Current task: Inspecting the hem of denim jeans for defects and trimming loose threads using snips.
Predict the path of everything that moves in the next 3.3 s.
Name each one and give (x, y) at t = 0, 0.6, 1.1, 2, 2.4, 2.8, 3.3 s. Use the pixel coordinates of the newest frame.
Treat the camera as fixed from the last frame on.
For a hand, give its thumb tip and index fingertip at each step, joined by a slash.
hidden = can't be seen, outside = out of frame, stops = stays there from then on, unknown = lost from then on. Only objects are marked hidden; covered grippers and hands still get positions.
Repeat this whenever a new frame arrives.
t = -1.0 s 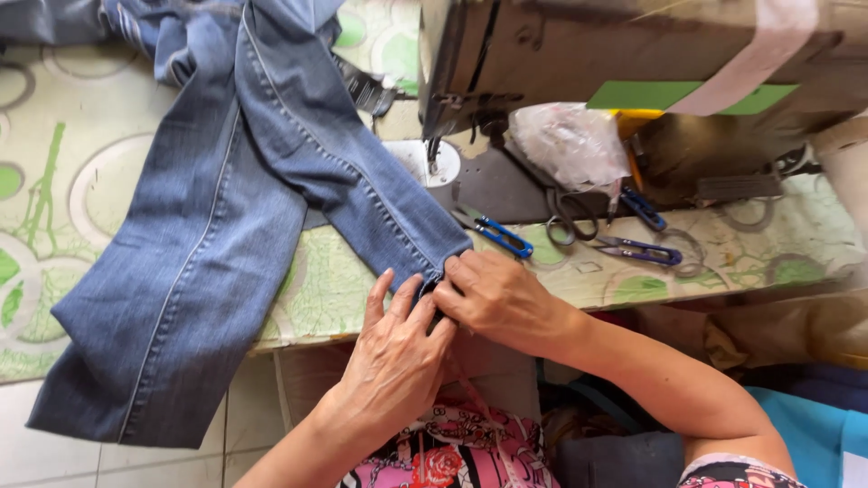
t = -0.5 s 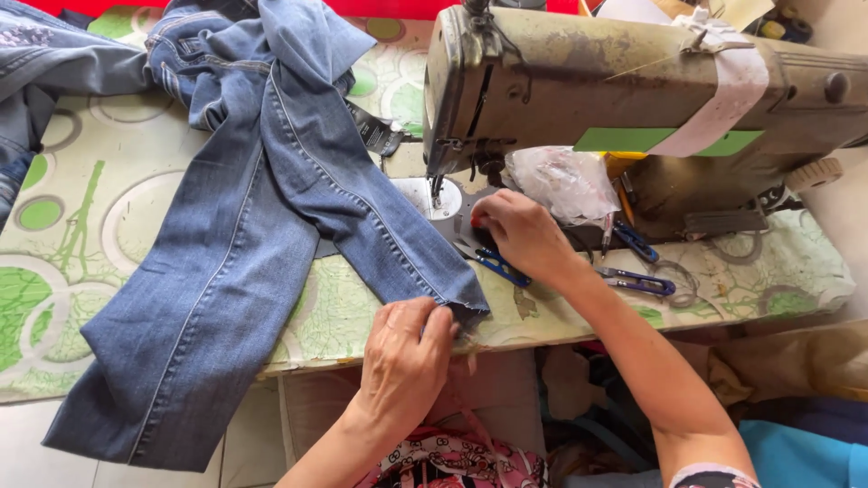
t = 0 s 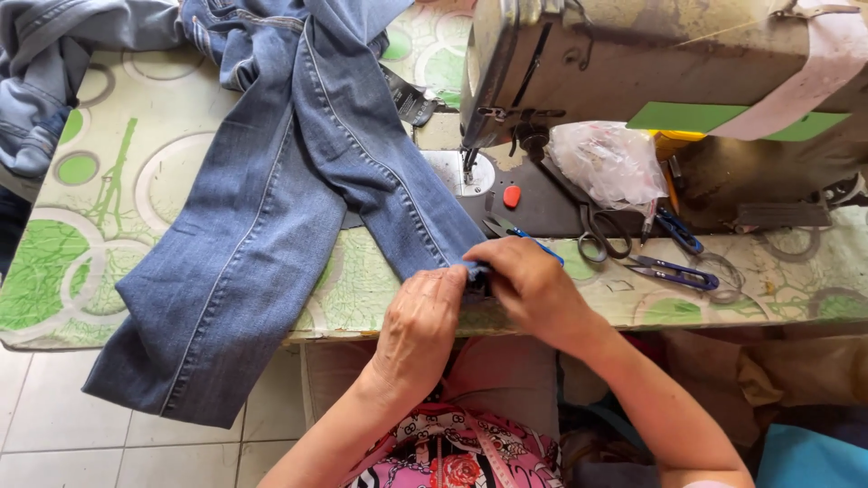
left hand: (453, 287)/(467, 268) (451, 293)/(432, 312) (438, 290)/(453, 279) (431, 268)/(425, 238) (422, 255)/(432, 255) stops
right hand: (487, 271)/(466, 253) (468, 266)/(456, 259) (460, 283)/(467, 277) (457, 250)/(446, 241) (452, 249)/(442, 252) stops

